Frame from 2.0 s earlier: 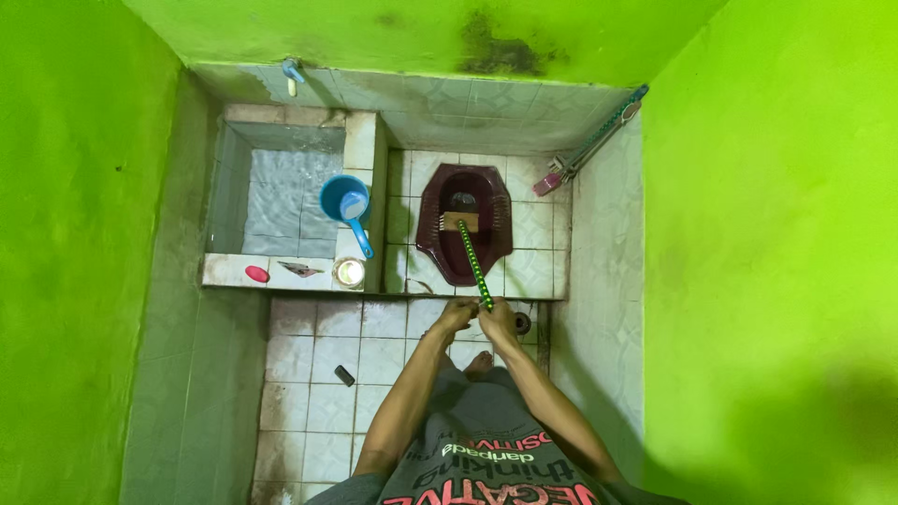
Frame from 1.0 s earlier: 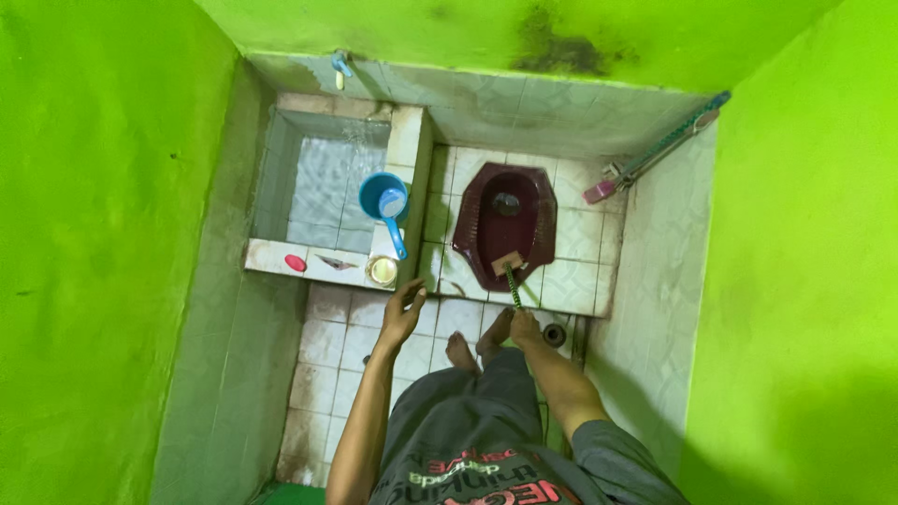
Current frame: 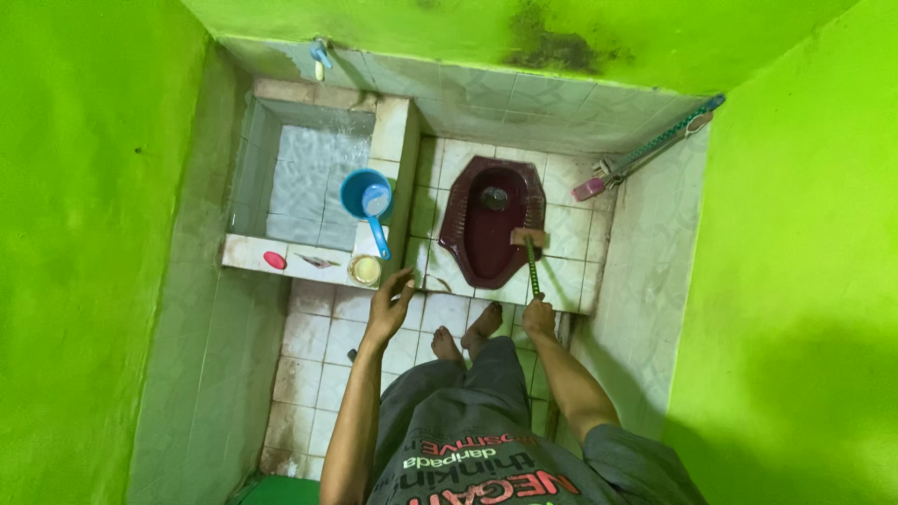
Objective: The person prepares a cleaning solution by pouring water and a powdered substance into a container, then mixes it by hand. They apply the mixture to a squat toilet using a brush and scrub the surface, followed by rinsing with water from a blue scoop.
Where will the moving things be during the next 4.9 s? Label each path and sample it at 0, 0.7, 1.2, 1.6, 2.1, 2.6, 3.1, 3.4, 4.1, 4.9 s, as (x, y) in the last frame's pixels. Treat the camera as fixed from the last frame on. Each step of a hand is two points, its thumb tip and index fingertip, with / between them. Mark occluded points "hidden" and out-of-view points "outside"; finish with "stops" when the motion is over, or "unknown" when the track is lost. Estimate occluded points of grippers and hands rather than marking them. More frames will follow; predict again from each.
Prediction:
green-handled scrub brush: (532, 264) (539, 187) (546, 254) (547, 235) (488, 188) (495, 178) (454, 243) (469, 229) (555, 307) (506, 355)
left hand: (412, 285)/(410, 270) (418, 260)/(413, 244) (437, 267)/(433, 248) (424, 263)/(418, 243) (397, 271)/(388, 251) (388, 278)/(377, 255) (381, 275)/(371, 250) (380, 285)/(370, 262) (430, 296)/(424, 272) (533, 361)/(533, 339)
right hand: (534, 303)/(543, 294) (539, 210)/(544, 206) (554, 296)/(556, 294) (548, 270)/(550, 271) (495, 217)/(501, 214) (501, 203)/(507, 203) (469, 278)/(473, 272) (477, 258)/(481, 258) (559, 321)/(562, 318) (548, 374)/(552, 355)

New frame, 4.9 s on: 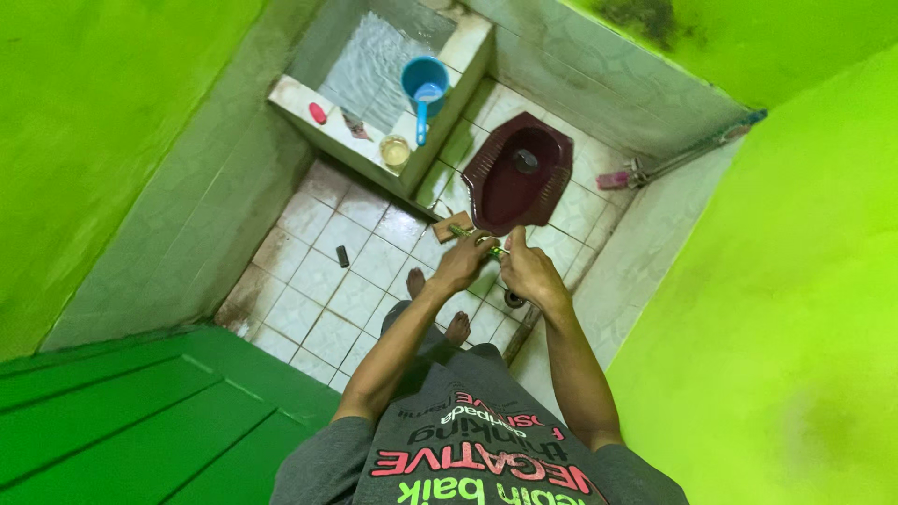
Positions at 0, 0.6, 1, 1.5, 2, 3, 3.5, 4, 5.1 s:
green-handled scrub brush: (470, 236) (349, 192) (284, 184) (241, 167) (220, 185) (328, 208) (396, 208) (354, 206) (285, 157)
left hand: (490, 259)/(498, 240) (346, 184)/(339, 169) (265, 171)/(261, 162) (244, 156)/(247, 153) (222, 173)/(221, 167) (374, 238)/(393, 225) (387, 239)/(390, 211) (376, 233)/(380, 213) (325, 207)/(338, 192)
right hand: (502, 253)/(511, 241) (506, 192)/(513, 207) (506, 167)/(508, 166) (407, 154)/(415, 162) (372, 148)/(379, 162) (379, 243)/(393, 233) (432, 247)/(444, 261) (382, 237)/(396, 227) (343, 225)/(359, 211)

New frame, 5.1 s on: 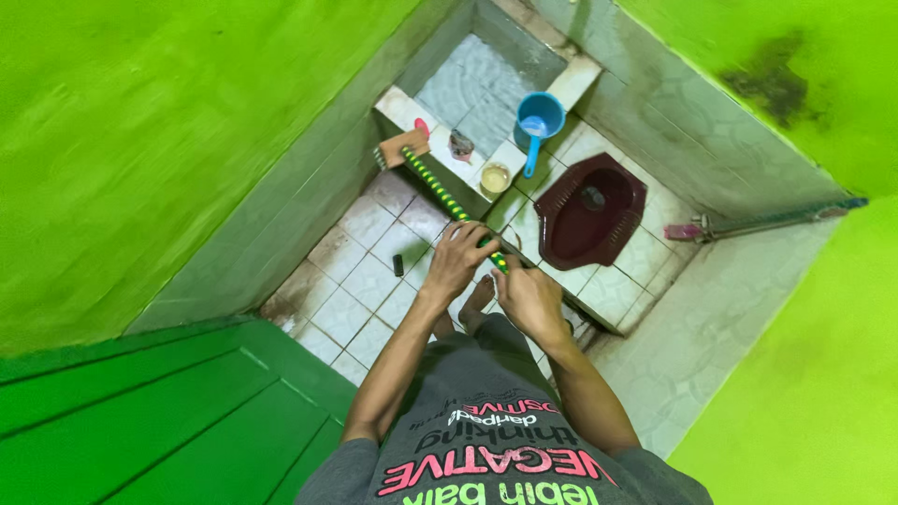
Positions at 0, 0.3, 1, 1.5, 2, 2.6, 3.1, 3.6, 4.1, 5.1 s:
green-handled scrub brush: (449, 201) (535, 201) (611, 208) (613, 202) (619, 217) (624, 216) (628, 215) (636, 242) (630, 240) (631, 253)
blue plastic water scoop: (539, 122) (539, 122) (539, 122) (539, 122) (546, 131) (479, 107) (502, 110) (535, 104) (602, 168) (608, 168)
left hand: (479, 253)/(496, 241) (532, 241)/(526, 204) (534, 177)/(516, 173) (574, 126)/(534, 134) (584, 124)/(562, 142) (519, 123)/(503, 121) (546, 104)/(526, 107) (529, 117)/(514, 119) (590, 180)/(581, 170) (590, 178)/(596, 172)
right hand: (497, 274)/(509, 260) (581, 285)/(562, 291) (616, 262)/(606, 273) (610, 258)/(600, 269) (599, 271)/(588, 282) (602, 274)/(592, 280) (605, 278)/(595, 283) (611, 293)/(601, 298) (619, 295)/(611, 299) (623, 306)/(614, 311)

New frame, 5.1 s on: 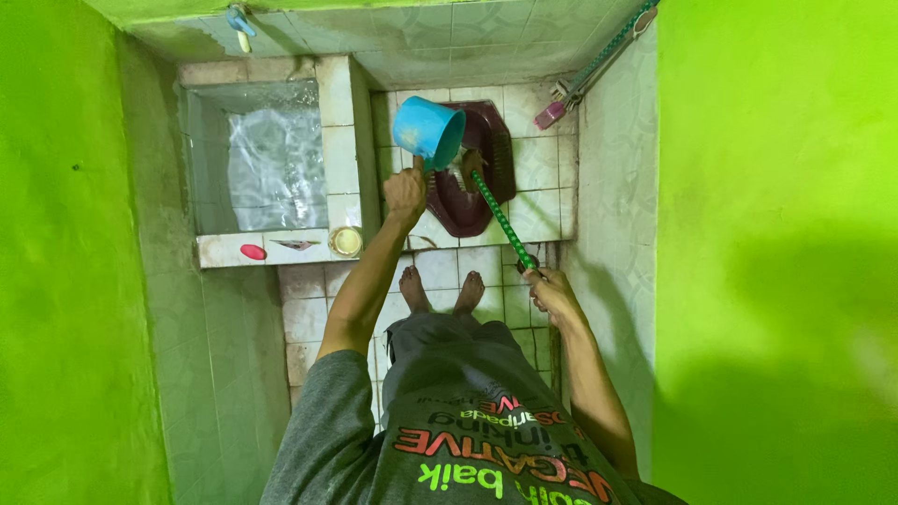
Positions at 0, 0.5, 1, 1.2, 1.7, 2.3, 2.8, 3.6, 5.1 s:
green-handled scrub brush: (500, 216) (508, 217) (515, 211) (514, 210) (491, 203) (490, 189) (502, 189) (495, 191) (514, 172)
blue plastic water scoop: (428, 135) (449, 130) (437, 130) (377, 137) (256, 187) (267, 193) (283, 158) (411, 107) (411, 127)
left hand: (416, 170)/(417, 158) (434, 179)/(435, 173) (419, 185)/(420, 173) (377, 193)/(375, 165) (305, 217)/(278, 205) (296, 195)/(296, 201) (289, 161)/(285, 166) (407, 154)/(398, 151) (412, 195)/(410, 177)
right hand: (526, 274)/(524, 280) (531, 268)/(529, 272) (546, 255)/(530, 262) (547, 258)/(531, 264) (521, 250)/(509, 259) (507, 245)/(497, 249) (517, 251)/(504, 256) (533, 267)/(524, 268) (553, 226)/(557, 225)

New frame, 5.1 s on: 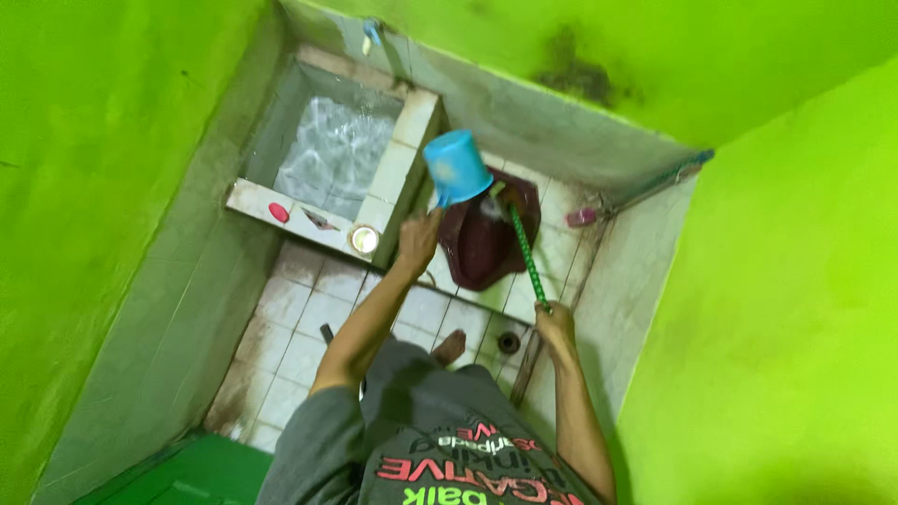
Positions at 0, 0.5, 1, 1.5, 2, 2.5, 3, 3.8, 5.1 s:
green-handled scrub brush: (523, 244) (495, 248) (433, 213) (401, 210) (402, 208) (380, 230) (394, 176) (386, 196) (391, 157)
blue plastic water scoop: (457, 168) (343, 196) (193, 204) (199, 180) (178, 173) (202, 193) (201, 201) stops
left hand: (432, 222)/(438, 207) (354, 247)/(347, 250) (226, 231)/(218, 234) (222, 209)/(214, 204) (206, 196)/(192, 192) (237, 220)/(222, 208) (267, 244)/(251, 225) (298, 278)/(299, 262) (269, 265)/(272, 251)
right hand: (537, 303)/(541, 305) (507, 300)/(502, 300) (449, 279)/(444, 282) (419, 273)/(414, 278) (418, 278)/(415, 284) (396, 284)/(412, 263) (397, 229)/(406, 210) (391, 252)/(403, 229) (389, 201)/(403, 186)

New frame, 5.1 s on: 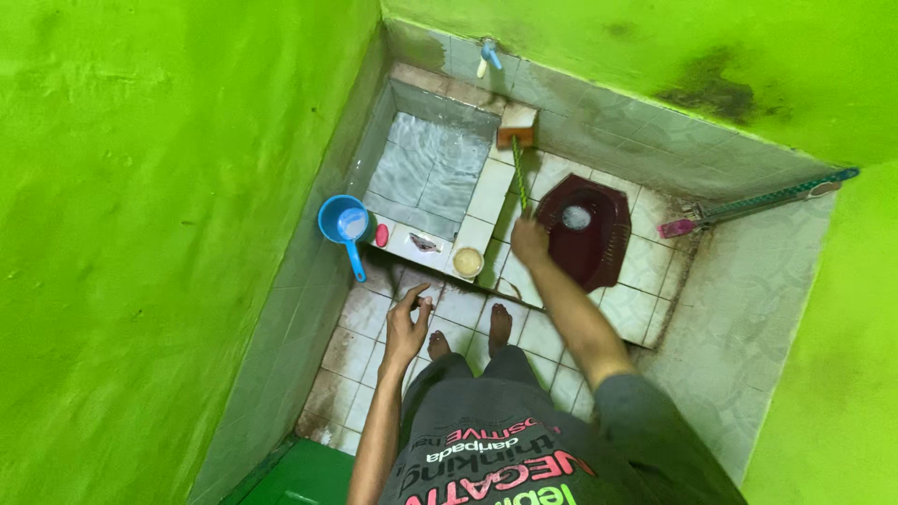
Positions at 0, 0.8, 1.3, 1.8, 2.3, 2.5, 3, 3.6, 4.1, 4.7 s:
green-handled scrub brush: (521, 175) (494, 263) (510, 178) (514, 192) (523, 224) (518, 220) (514, 184) (511, 249) (512, 210) (518, 147)
left hand: (427, 299)/(427, 283) (435, 306)/(437, 291) (430, 308)/(431, 293) (455, 285)/(453, 271) (490, 269)/(486, 240) (478, 260)/(472, 236) (477, 263)/(471, 240) (468, 277)/(464, 255) (457, 284)/(452, 263) (459, 266)/(452, 248)
right hand: (518, 221)/(531, 205) (495, 326)/(507, 303) (512, 225)/(521, 210) (512, 245)/(520, 228) (526, 279)/(538, 262) (524, 270)/(532, 252) (521, 219)/(523, 233) (516, 297)/(526, 281) (513, 258)/(518, 260) (524, 178)/(533, 192)

